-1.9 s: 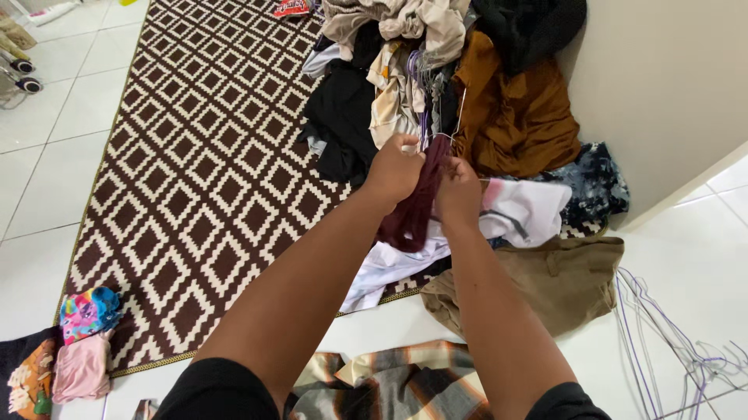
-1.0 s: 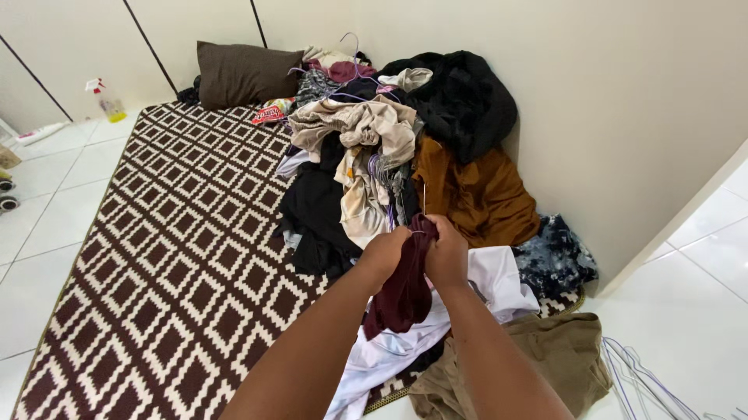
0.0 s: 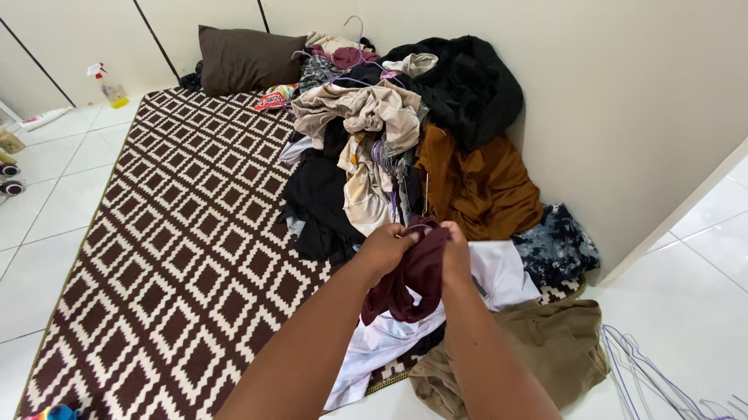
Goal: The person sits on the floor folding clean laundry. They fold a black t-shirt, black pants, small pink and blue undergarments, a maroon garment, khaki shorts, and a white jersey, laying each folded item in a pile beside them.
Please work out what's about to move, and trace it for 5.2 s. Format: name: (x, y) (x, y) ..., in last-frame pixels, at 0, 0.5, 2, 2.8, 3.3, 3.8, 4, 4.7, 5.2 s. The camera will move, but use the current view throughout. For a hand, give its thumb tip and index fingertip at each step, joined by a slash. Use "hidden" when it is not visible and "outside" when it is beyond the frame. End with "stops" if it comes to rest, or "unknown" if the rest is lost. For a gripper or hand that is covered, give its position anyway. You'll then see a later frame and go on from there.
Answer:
maroon underwear: (411, 274) (431, 252) (430, 272) (426, 275) (437, 254) (370, 363) outside outside outside
left hand: (415, 237)/(413, 246) (408, 236)/(409, 244) (406, 243)/(401, 252) (405, 241)/(388, 243) (416, 237)/(397, 242) (350, 371)/(352, 353) outside outside outside
right hand: (431, 230)/(435, 231) (472, 208)/(468, 212) (445, 237)/(436, 239) (416, 251)/(420, 248) (445, 225)/(447, 232) (372, 312)/(368, 316) outside/(308, 407) outside outside

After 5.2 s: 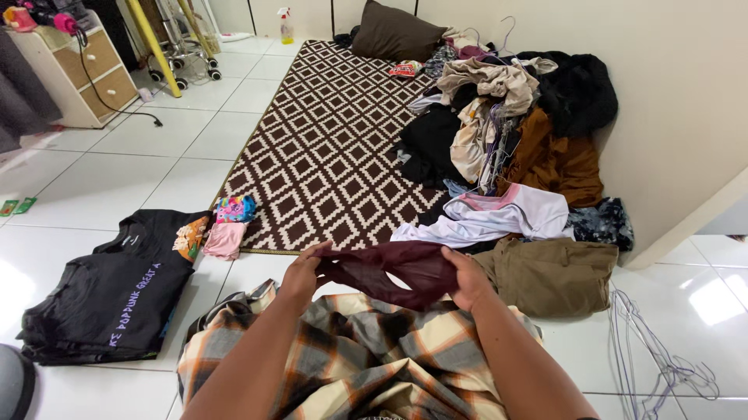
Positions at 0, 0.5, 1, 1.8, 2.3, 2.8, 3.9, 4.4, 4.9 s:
maroon underwear: (388, 272) (379, 274) (381, 272) (371, 284) (375, 258) (371, 258) (373, 279) (367, 249) (348, 251)
left hand: (316, 257)/(332, 244) (309, 253)/(326, 253) (320, 253)/(330, 234) (324, 264)/(328, 254) (308, 236)/(318, 237) (314, 220)/(310, 216) (379, 252)/(380, 241) (371, 285)/(370, 260) (328, 233)/(364, 241)
right hand: (444, 248)/(431, 249) (444, 253)/(440, 249) (420, 275)/(421, 264) (425, 275)/(419, 270) (440, 240)/(431, 246) (429, 259)/(438, 261) (368, 223)/(373, 239) (375, 220)/(363, 207) (357, 273)/(356, 264)

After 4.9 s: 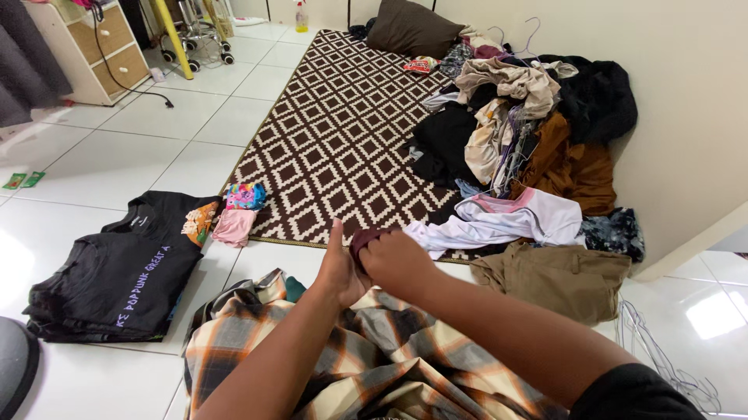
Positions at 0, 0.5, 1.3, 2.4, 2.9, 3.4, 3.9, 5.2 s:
maroon underwear: (366, 246) (356, 254) (240, 221) (231, 226) stops
khaki shorts: (549, 282) (549, 282) (549, 282) (549, 282) (549, 306) (532, 321) (501, 295) (369, 245)
left hand: (344, 227)/(381, 237) (355, 253)/(362, 235) (229, 208)/(221, 199) (423, 240)/(415, 220) (520, 279)/(506, 260) (524, 288)/(498, 271) (470, 259)/(474, 245) (310, 232)/(312, 224)
right hand: (374, 269)/(373, 261) (355, 235)/(363, 219) (253, 224)/(254, 227) (437, 223)/(452, 215) (586, 275)/(614, 267) (573, 297)/(589, 295) (550, 266)/(551, 271) (412, 230)/(410, 224)

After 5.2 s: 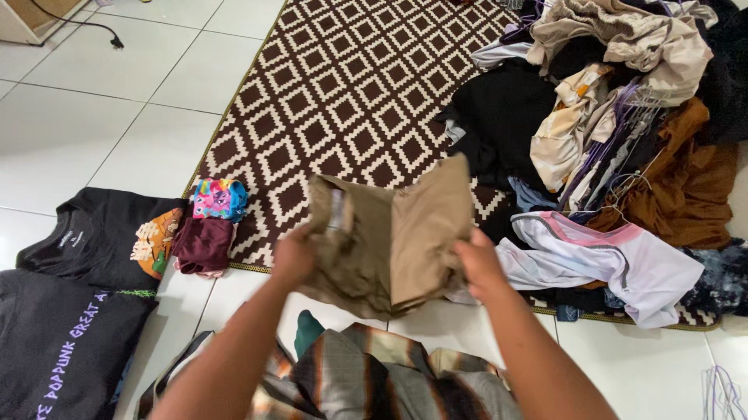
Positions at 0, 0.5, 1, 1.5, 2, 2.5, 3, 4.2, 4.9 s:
khaki shorts: (388, 243) (361, 271) (366, 269) (395, 269) (394, 265) (385, 269) (345, 263) (361, 255) (334, 238)
left hand: (313, 243)/(315, 229) (305, 265)/(283, 250) (280, 273)/(273, 257) (299, 289)/(262, 270) (286, 277)/(258, 256) (472, 348)/(466, 298) (440, 318)/(421, 318) (335, 252)/(346, 255) (271, 264)/(261, 248)
right hand: (451, 247)/(448, 235) (393, 290)/(401, 268) (418, 279)/(427, 257) (523, 289)/(535, 282) (530, 268)/(546, 260) (531, 268)/(546, 263) (411, 250)/(419, 238) (399, 244)/(407, 251) (314, 262)/(320, 235)

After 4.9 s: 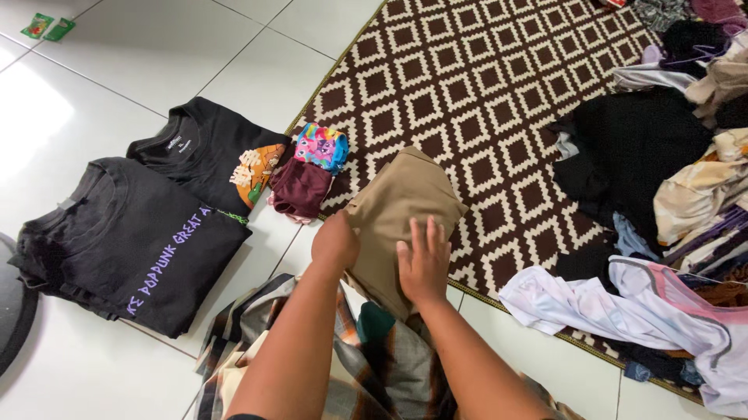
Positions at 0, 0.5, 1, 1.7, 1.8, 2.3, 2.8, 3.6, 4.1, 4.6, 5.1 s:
khaki shorts: (400, 222) (390, 224) (426, 227) (385, 116) (355, 69) (289, 68) (285, 73) stops
white jersey with pink collar: (643, 315) (643, 315) (643, 315) (643, 315) (643, 315) (643, 315) (643, 315) (643, 315) (615, 335) (664, 342) (661, 348)
left hand: (355, 234)/(348, 214) (403, 286)/(396, 224) (371, 239)/(335, 227) (308, 100)/(294, 75) (268, 25)/(251, 8) (297, 88)/(273, 67) (436, 217)/(427, 201) (626, 317)/(623, 293) (667, 317)/(676, 302) outside/(738, 334) outside/(734, 370)
right hand: (399, 247)/(412, 222) (431, 196)/(459, 182) (470, 213)/(474, 221) (429, 133)/(423, 131) (394, 92)/(389, 89) (369, 104)/(376, 104) (494, 209)/(484, 204) outside outside outside outside

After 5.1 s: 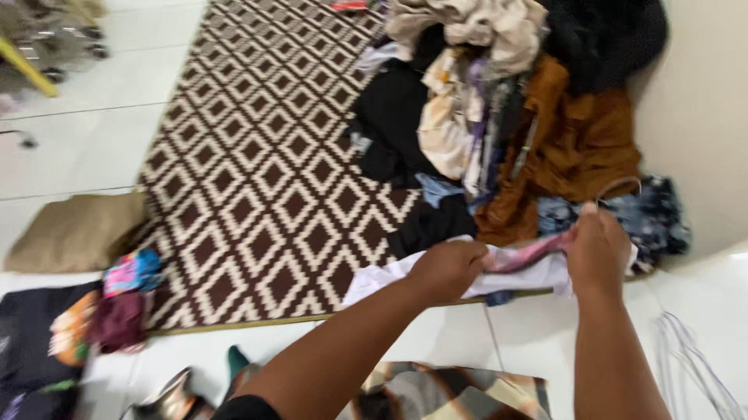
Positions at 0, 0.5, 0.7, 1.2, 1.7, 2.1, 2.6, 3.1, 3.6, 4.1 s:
white jersey with pink collar: (514, 266) (375, 336) (351, 339) (360, 344) (366, 340) (367, 343) (356, 347) (360, 343) (404, 335) (447, 323)
thin wire hanger: (588, 216) (383, 312) (351, 336) (369, 345) (378, 340) (372, 360) outside (314, 398) (439, 320) outside
left hand: (486, 260)/(483, 264) (288, 371)/(290, 371) (249, 387)/(253, 385) (256, 397)/(261, 389) (273, 394)/(273, 392) (279, 404)/(275, 403) (268, 401)/(267, 387) (244, 354)/(272, 334) (368, 323)/(385, 294) (604, 381)/(602, 322)
right hand: (586, 210)/(573, 230) (384, 305)/(379, 309) (348, 342)/(351, 338) (370, 336)/(370, 342) (390, 326)/(382, 334) (389, 338)/(378, 350) (360, 390)/(354, 398) outside/(350, 373) (410, 407)/(454, 334) outside

